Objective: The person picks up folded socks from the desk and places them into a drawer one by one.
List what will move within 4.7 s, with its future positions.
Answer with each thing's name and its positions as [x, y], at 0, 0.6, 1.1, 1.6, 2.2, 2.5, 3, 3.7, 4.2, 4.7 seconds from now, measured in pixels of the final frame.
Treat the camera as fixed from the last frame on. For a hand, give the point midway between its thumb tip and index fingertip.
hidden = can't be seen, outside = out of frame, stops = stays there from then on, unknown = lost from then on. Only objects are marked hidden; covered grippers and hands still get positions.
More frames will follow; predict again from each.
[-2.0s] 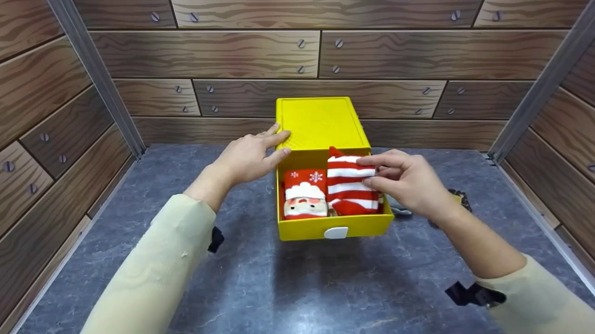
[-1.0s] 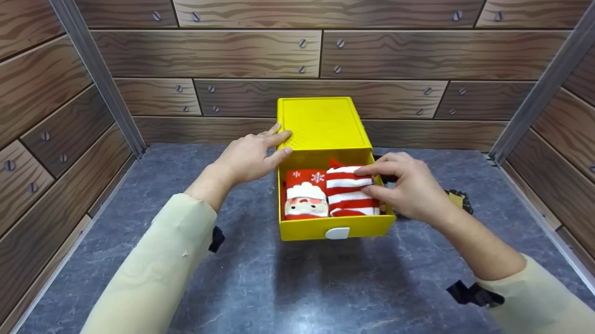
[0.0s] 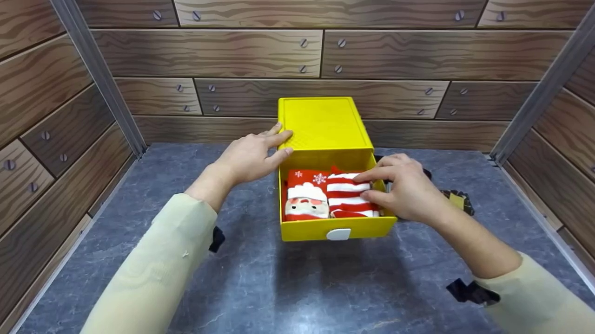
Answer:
red and white striped socks: [351, 195] [350, 196] [351, 194] [354, 193] [354, 193] [354, 193] [354, 193] [351, 184] [347, 169] [342, 156]
yellow drawer with white handle: [337, 224] [337, 224] [337, 224] [337, 224] [337, 224] [337, 224] [337, 224] [333, 213] [331, 195] [328, 173]
right hand: [365, 193] [365, 193] [371, 189] [384, 186] [379, 222] [368, 237] [352, 239] [345, 226] [343, 208] [340, 190]

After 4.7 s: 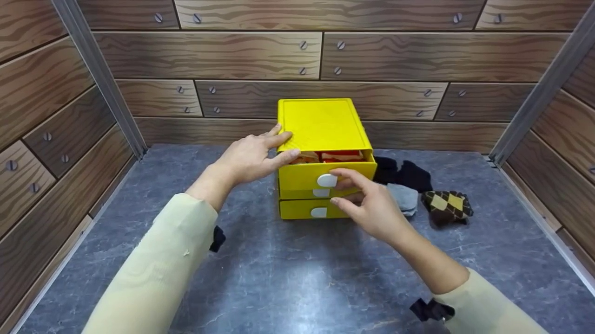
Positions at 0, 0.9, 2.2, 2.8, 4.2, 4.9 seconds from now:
yellow drawer with white handle: [322, 194] [322, 194] [322, 194] [322, 188] [324, 205] [326, 222]
right hand: [339, 191] [335, 181] [342, 195] [333, 198] [334, 224] [338, 245]

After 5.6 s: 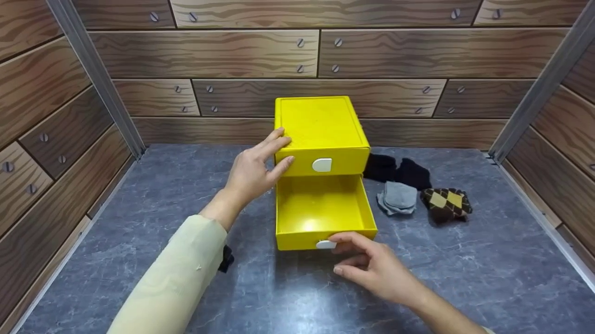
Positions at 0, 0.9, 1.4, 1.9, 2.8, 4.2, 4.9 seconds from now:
right hand: [339, 256] [370, 248] [430, 190] [454, 173] [453, 191] [454, 199] [463, 203]

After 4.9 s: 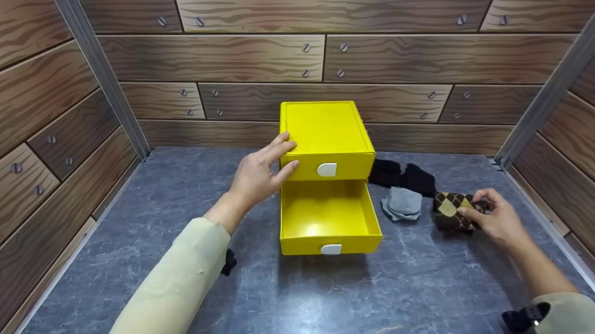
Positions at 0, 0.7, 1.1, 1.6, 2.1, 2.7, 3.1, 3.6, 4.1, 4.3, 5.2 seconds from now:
brown argyle socks: [456, 212] [442, 198] [422, 193] [389, 199] [343, 206] [317, 207] [308, 214] [306, 220] stops
right hand: [469, 209] [452, 194] [435, 193] [403, 198] [356, 206] [328, 205] [320, 213] [317, 220] [320, 220] [323, 216] [400, 180]

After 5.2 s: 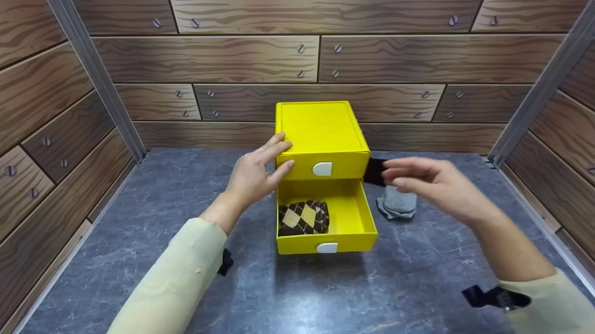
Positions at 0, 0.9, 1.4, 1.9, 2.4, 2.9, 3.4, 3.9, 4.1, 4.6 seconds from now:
folded gray socks: [398, 203] [398, 203] [398, 203] [398, 203] [394, 202] [395, 203] [395, 202] [398, 201] [404, 198] [405, 191]
right hand: [395, 178] [428, 179] [419, 190] [414, 197] [408, 202] [408, 202] [409, 201] [413, 199] [419, 195] [424, 190]

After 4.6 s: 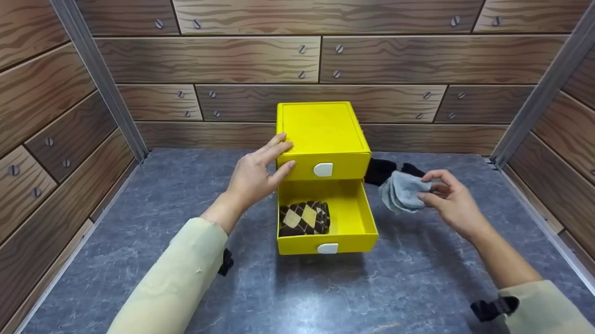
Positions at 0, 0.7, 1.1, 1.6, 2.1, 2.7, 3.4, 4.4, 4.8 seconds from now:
folded gray socks: [404, 192] [387, 198] [367, 200] [348, 206] [343, 210] [346, 214] stops
right hand: [425, 191] [408, 196] [384, 195] [365, 204] [358, 211] [360, 216] [358, 219] [373, 209] [361, 232]

